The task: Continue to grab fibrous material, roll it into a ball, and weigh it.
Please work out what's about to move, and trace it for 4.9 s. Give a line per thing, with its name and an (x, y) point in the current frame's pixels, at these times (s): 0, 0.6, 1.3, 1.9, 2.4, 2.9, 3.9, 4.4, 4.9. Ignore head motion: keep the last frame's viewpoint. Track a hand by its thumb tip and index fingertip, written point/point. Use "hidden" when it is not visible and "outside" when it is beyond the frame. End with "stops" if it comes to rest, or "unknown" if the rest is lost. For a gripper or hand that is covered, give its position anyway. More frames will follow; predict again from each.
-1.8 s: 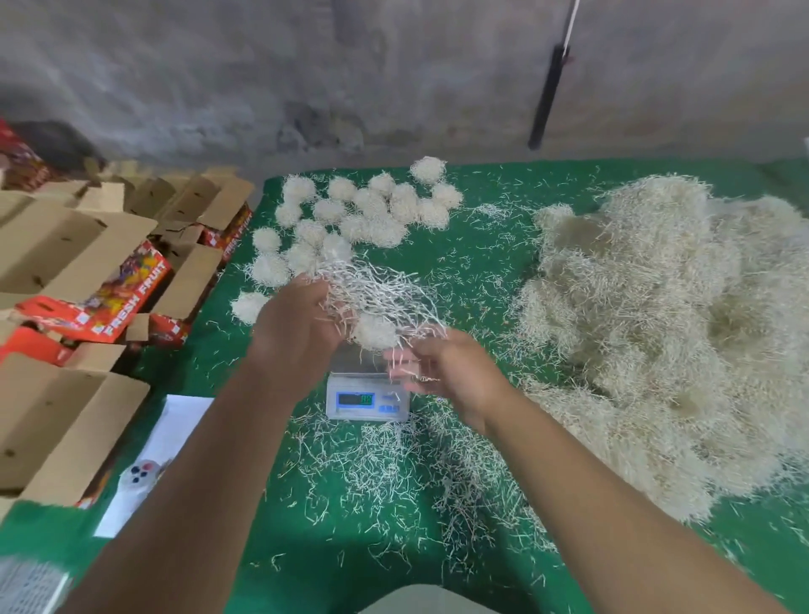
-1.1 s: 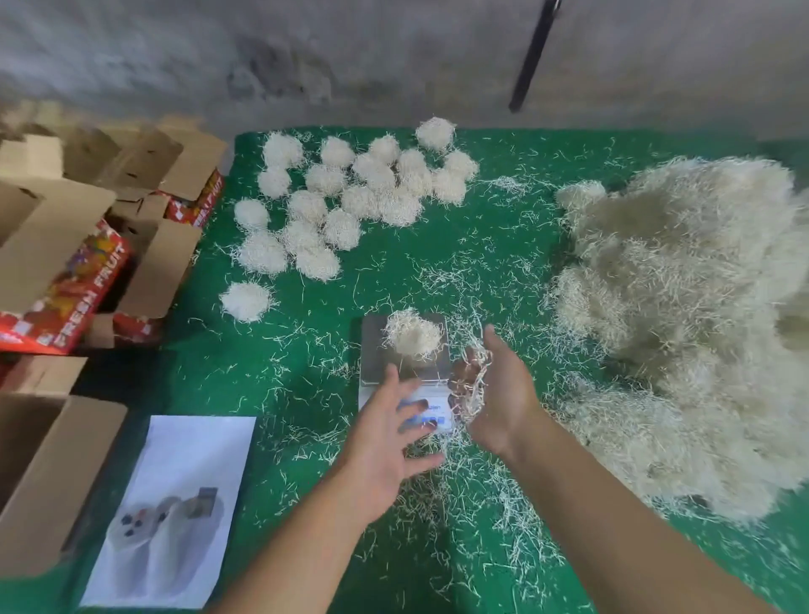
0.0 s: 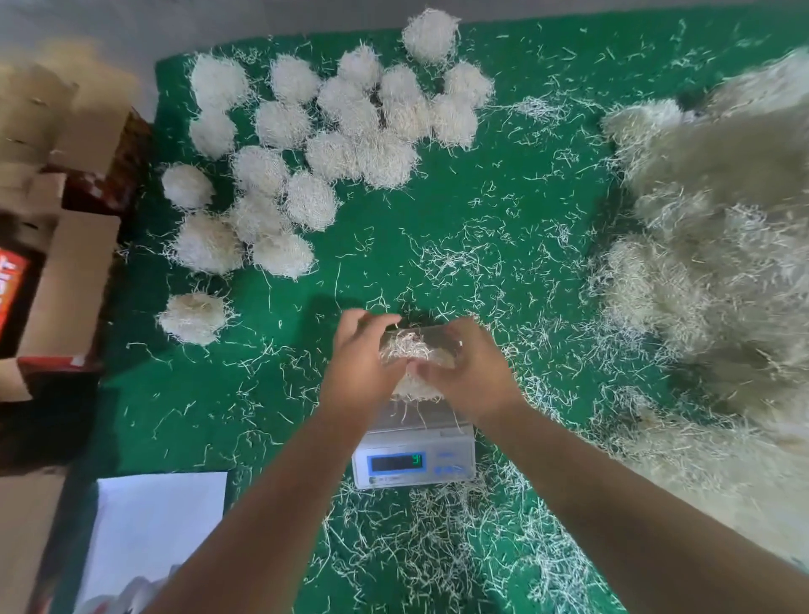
ball of pale shredded fiber: (412, 371) (398, 368) (320, 466) (360, 552) outside (352, 548) (378, 543) (436, 504) (467, 464)
left hand: (406, 361)/(397, 316) (413, 357)/(387, 332) (286, 414)/(302, 474) (391, 555)/(278, 456) (328, 564)/(430, 556) (321, 470)/(377, 465) (321, 537)/(319, 463) (402, 496)/(372, 421) (466, 487)/(471, 464)
right hand: (413, 365)/(441, 330) (397, 380)/(397, 347) (442, 429)/(388, 439) (370, 553)/(340, 476) (369, 580)/outside outside/(298, 572) (413, 548)/(380, 474) (451, 458)/(409, 433) (456, 405)/(463, 415)

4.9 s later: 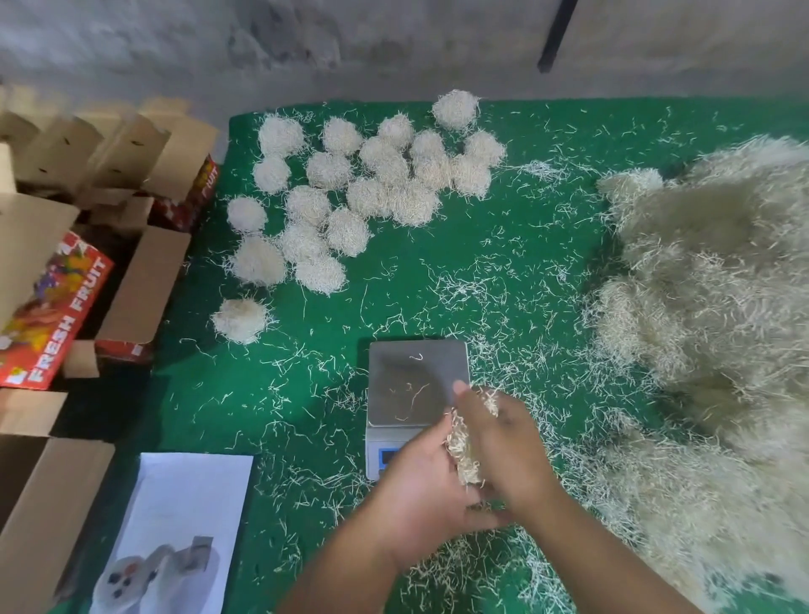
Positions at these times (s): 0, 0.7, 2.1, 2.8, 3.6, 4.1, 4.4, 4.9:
ball of pale shredded fiber: (468, 438) (409, 358) (422, 371) (412, 374) stops
loose tuft of pale fiber: hidden hidden hidden hidden hidden hidden (706, 584) (657, 570)
left hand: (466, 453)/(470, 443) (424, 358)/(386, 331) (432, 367)/(404, 345) (395, 455)/(407, 441) outside/(520, 613) outside outside outside
right hand: (461, 378)/(466, 397) (459, 395)/(460, 381) (490, 410)/(482, 414) (545, 505)/(539, 494) (660, 515)/(674, 490) (729, 543)/(709, 527) (726, 587)/(719, 581) (686, 594)/(665, 548)

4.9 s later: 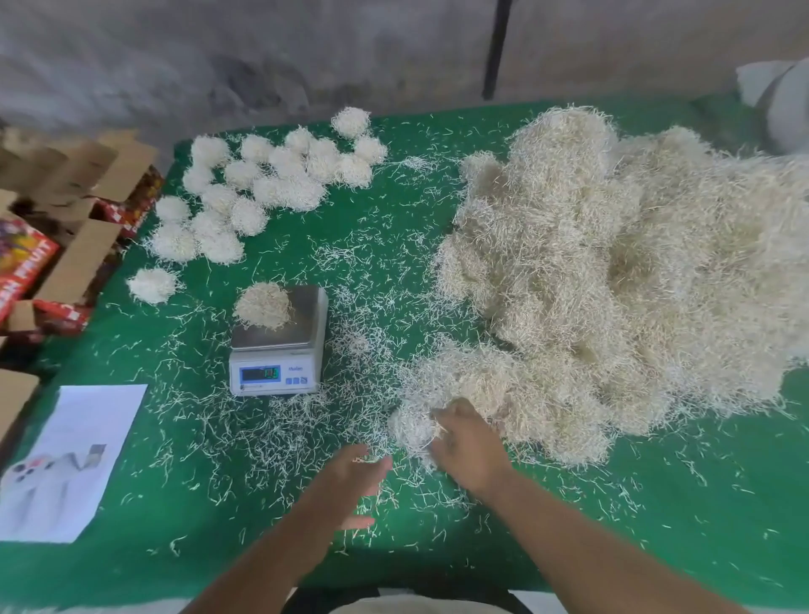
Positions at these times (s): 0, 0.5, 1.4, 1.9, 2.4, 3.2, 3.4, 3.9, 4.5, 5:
loose tuft of pale fiber: (417, 427) (377, 446) (258, 416) (167, 394) (143, 342) (210, 363) (200, 373) (252, 379) (218, 263) (224, 256)
left hand: (391, 468)/(380, 449) (380, 460)/(370, 446) (238, 412)/(230, 404) (167, 386)/(163, 375) (113, 332)/(123, 325) (166, 351)/(213, 365) (181, 346)/(213, 347) (230, 357)/(269, 391) (227, 245)/(227, 262) (239, 251)/(237, 261)
right hand: (434, 441)/(428, 412) (380, 476)/(386, 417) (429, 393)/(439, 396) (442, 358)/(480, 324) (236, 317)/(202, 350) (231, 319)/(184, 323) (197, 337)/(184, 345) (244, 389)/(263, 375) (311, 349)/(307, 356) (311, 356)/(308, 364)

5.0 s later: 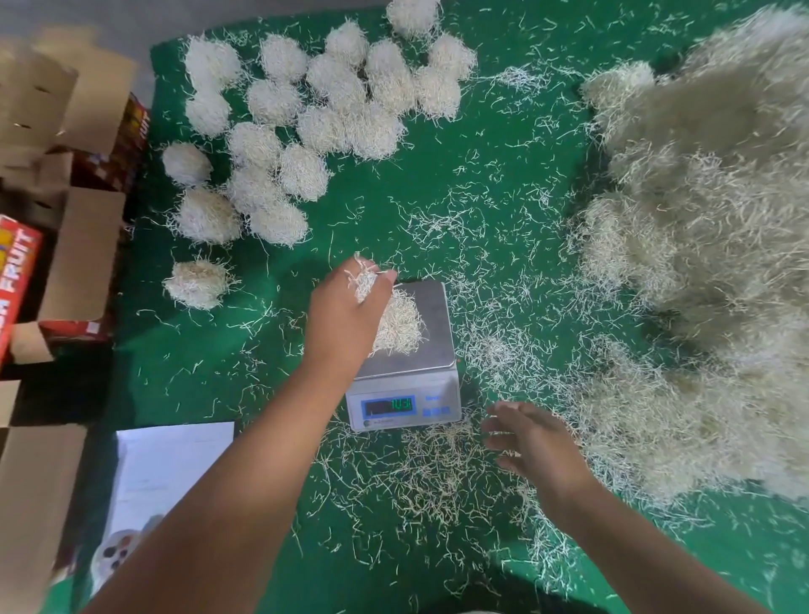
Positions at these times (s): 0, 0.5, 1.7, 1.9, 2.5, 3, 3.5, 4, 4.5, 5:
loose tuft of pale fiber: (365, 279) (464, 378) (347, 338) (306, 324) (403, 382) (393, 307) (382, 301) hidden hidden hidden
left hand: (390, 270)/(382, 283) (461, 329)/(454, 309) (350, 334)/(351, 317) (293, 323)/(293, 315) (373, 343)/(378, 336) (359, 315)/(366, 308) (364, 307)/(345, 281) (301, 323)/(303, 313) (294, 369)/(298, 357) (324, 348)/(320, 336)
right hand: (498, 408)/(487, 414) (458, 385)/(457, 372) (619, 407)/(629, 381) (653, 411)/(687, 400) (416, 425)/(431, 428) (387, 307)/(412, 298) (386, 294)/(425, 270) (470, 308)/(467, 311) (489, 335)/(486, 339) (504, 344)/(499, 348)

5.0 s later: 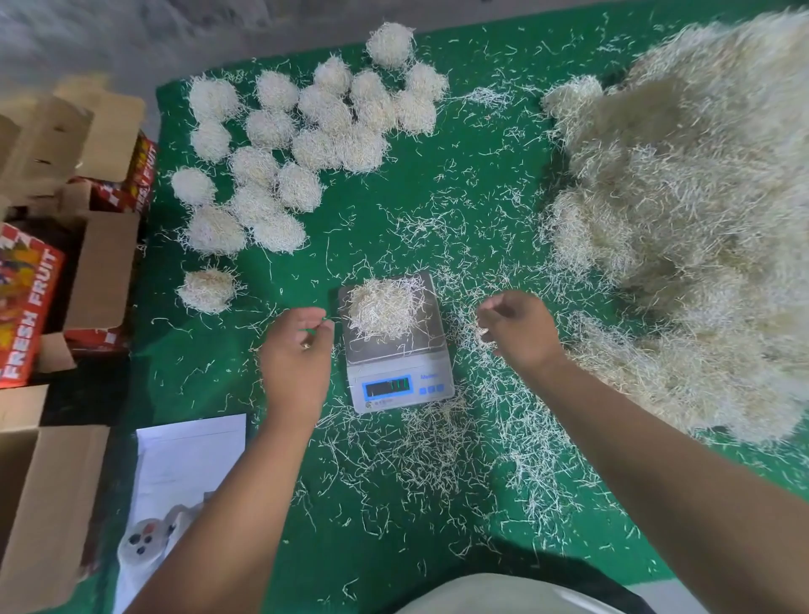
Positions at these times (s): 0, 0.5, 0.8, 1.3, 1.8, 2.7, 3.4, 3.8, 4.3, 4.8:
ball of pale shredded fiber: (384, 310) (390, 305) (383, 312) (389, 306) (397, 300) stops
left hand: (327, 323)/(324, 312) (383, 322)/(375, 281) (374, 308)/(375, 293) (371, 303)/(380, 289) (376, 301)/(376, 292) (313, 289)/(306, 296) (372, 289)/(378, 268) (314, 249)/(323, 238) (363, 283)/(368, 272) (354, 255)/(362, 265)
right hand: (483, 313)/(479, 316) (413, 311)/(405, 279) (382, 307)/(380, 292) (399, 299)/(405, 304) (403, 298)/(405, 300) (555, 261)/(552, 270) (394, 294)/(413, 323) (471, 274)/(477, 300) (622, 304)/(635, 318) (555, 314)/(559, 306)

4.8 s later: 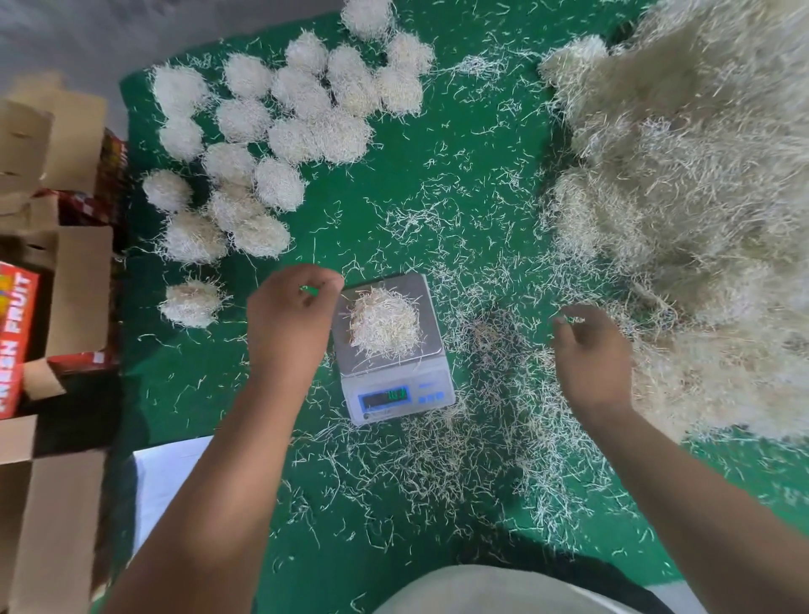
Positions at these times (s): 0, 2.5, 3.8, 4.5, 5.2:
ball of pale shredded fiber: (384, 323) (397, 496) outside (348, 384) (418, 361)
left hand: (331, 276)/(341, 286) (371, 452)/(446, 446) (339, 586)/(359, 552) (376, 518)/(353, 496) (378, 523)/(351, 497)
right hand: (559, 321)/(564, 309) (405, 413)/(356, 387) outside/(370, 551) (352, 402)/(339, 370) (422, 379)/(413, 342)

